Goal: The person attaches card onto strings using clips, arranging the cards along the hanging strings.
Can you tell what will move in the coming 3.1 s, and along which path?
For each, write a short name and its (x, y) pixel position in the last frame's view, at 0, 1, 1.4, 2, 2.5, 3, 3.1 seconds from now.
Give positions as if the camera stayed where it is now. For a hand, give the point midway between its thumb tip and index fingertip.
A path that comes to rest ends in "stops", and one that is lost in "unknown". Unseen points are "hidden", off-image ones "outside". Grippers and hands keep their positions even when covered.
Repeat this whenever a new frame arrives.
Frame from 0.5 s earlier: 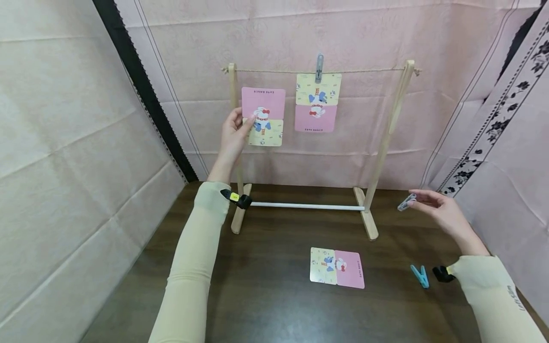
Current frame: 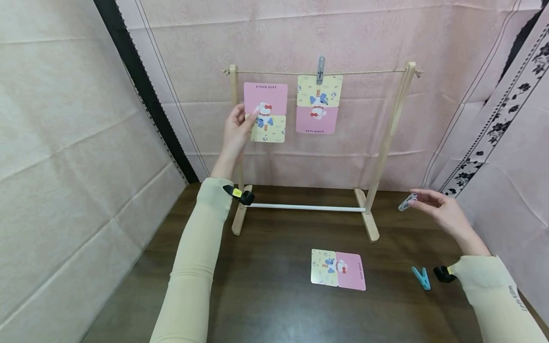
gray clothespin: (407, 202) (409, 172) (408, 150) (394, 115) (377, 80) (340, 51) (332, 47)
right hand: (408, 197) (410, 167) (408, 143) (396, 106) (381, 76) (344, 45) (336, 40)

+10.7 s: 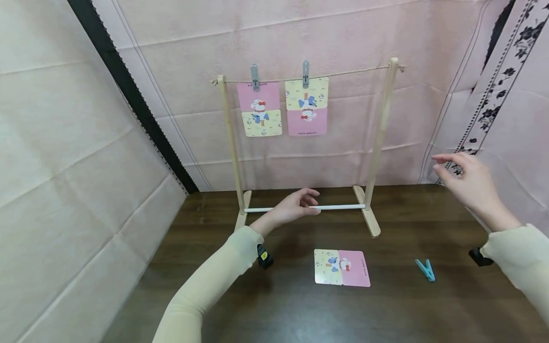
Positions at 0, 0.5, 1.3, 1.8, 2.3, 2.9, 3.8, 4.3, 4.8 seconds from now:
left hand: (319, 203) (321, 216) (319, 226) (324, 234) (331, 243) (336, 251) (340, 260) stops
right hand: (434, 161) (426, 184) (422, 220) (417, 239) (417, 247) (413, 249) (409, 254) stops

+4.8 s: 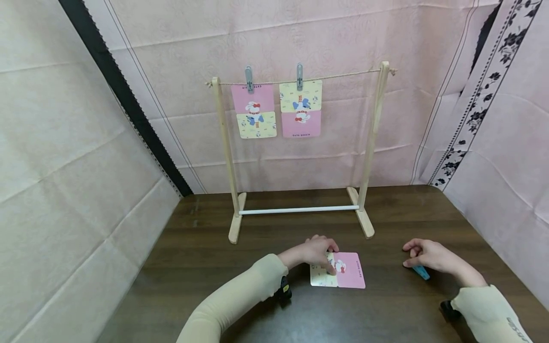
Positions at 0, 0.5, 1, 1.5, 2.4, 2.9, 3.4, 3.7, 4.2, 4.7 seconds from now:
pink and yellow Hello Kitty card: (337, 270) (337, 270) (337, 270) (337, 270) (340, 263) (344, 258) (349, 247) (351, 237) (353, 224) (356, 203)
turquoise clothespin: (420, 272) (422, 269) (423, 262) (420, 257) (420, 250) (420, 247) (416, 237) (415, 229) (416, 222) (414, 213)
left hand: (335, 264) (336, 263) (335, 263) (336, 263) (339, 254) (341, 245) (342, 234) (342, 225) (341, 212) (340, 193)
right hand: (402, 257) (403, 254) (406, 251) (406, 247) (407, 241) (409, 238) (409, 230) (409, 223) (410, 216) (409, 207)

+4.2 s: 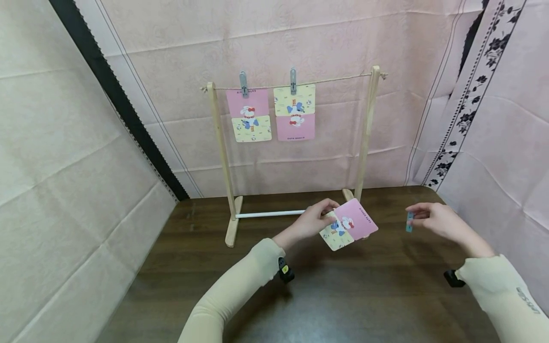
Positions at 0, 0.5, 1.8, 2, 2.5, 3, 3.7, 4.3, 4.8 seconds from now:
pink and yellow Hello Kitty card: (348, 225) (350, 204) (342, 164) (341, 155) (342, 141) (338, 131) (341, 121) (343, 116) (343, 114)
turquoise clothespin: (409, 222) (408, 213) (403, 185) (403, 180) (406, 155) (407, 139) (402, 114) (402, 85) (388, 61)
left hand: (336, 213) (335, 195) (324, 159) (323, 151) (325, 138) (322, 129) (325, 123) (327, 119) (328, 118)
right hand: (404, 216) (402, 207) (398, 178) (399, 172) (404, 150) (407, 132) (402, 107) (403, 77) (391, 52)

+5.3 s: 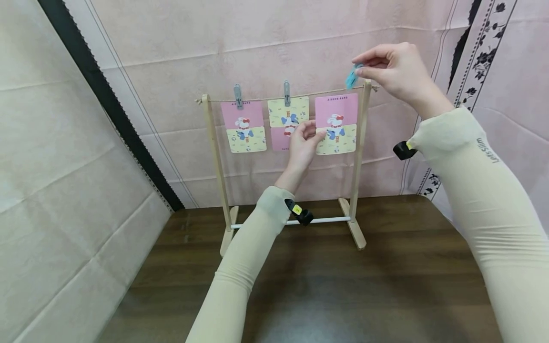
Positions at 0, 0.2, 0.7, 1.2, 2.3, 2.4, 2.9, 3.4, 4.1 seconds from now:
turquoise clothespin: (353, 77) (348, 79) (343, 84) (344, 82) (343, 84) (342, 86) (341, 88) stops
right hand: (354, 68) (348, 70) (340, 74) (340, 71) (340, 72) (339, 73) (337, 76) stops

